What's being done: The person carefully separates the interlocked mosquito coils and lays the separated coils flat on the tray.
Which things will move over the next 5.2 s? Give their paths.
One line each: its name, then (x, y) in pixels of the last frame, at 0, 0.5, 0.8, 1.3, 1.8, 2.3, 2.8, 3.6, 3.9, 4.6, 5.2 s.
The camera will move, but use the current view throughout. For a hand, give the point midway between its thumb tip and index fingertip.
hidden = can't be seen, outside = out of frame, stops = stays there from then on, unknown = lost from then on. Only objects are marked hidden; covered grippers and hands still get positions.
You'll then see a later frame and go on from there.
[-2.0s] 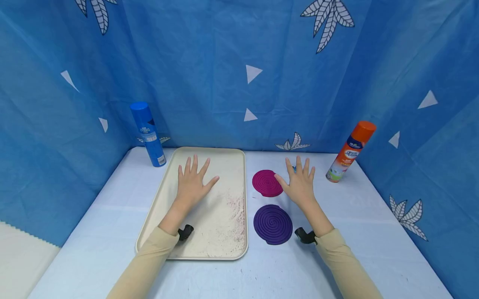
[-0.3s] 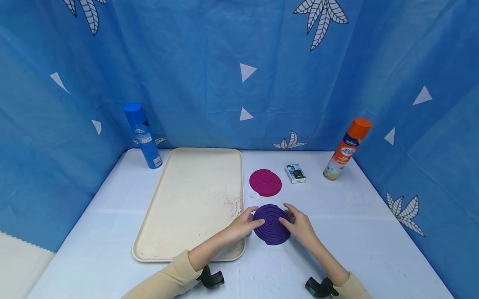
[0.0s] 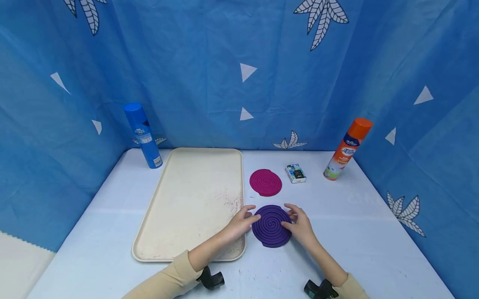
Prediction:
purple mosquito coil: (272, 226) (269, 212) (257, 194) (242, 180) (244, 178) (244, 181) (244, 179) (243, 180) (243, 180) (234, 173) (199, 162)
purple mosquito coil: (272, 226) (269, 212) (257, 194) (242, 180) (245, 181) stops
left hand: (258, 213) (250, 205) (236, 187) (219, 172) (222, 172) (221, 174) (220, 173) (218, 172) (218, 170) (208, 167) (177, 163)
right hand: (284, 217) (282, 203) (272, 184) (264, 172) (268, 173) (268, 173) (267, 174) (266, 175) (265, 176) (268, 174) (269, 174)

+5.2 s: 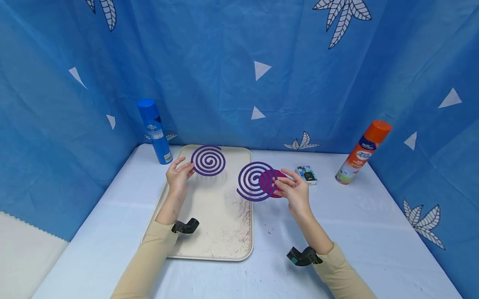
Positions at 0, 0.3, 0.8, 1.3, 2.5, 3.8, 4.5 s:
purple mosquito coil: (209, 160) (201, 164) (198, 168) stops
purple mosquito coil: (256, 181) (256, 181) (253, 182) (244, 177) (231, 169) stops
pink mosquito coil: (274, 183) (274, 183) (274, 183) (274, 183) (274, 183) (275, 187) (260, 177)
pink mosquito coil: (274, 183) (274, 183) (274, 183) (274, 183) (274, 183) (275, 187) (260, 177)
left hand: (187, 160) (181, 165) (178, 169) (177, 168) (197, 167) (262, 178) (241, 171)
right hand: (280, 175) (279, 175) (276, 177) (265, 174) (262, 169) (289, 182) (278, 173)

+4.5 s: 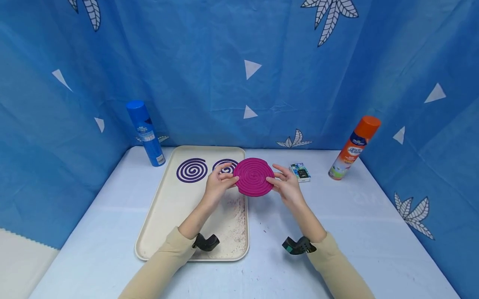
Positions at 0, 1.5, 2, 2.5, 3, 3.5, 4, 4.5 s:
pink mosquito coil: (253, 177) (245, 177) (244, 177) (245, 175) (239, 173) (205, 175) (186, 197) (186, 202)
pink mosquito coil: (253, 177) (245, 177) (246, 179) (246, 179) (247, 180) (251, 178) (248, 181) (238, 192)
left hand: (234, 171) (220, 167) (221, 168) (221, 163) (214, 162) (181, 167) (165, 186) (161, 190)
right hand: (272, 171) (269, 170) (268, 170) (268, 173) (268, 171) (272, 171) (269, 175) (258, 183)

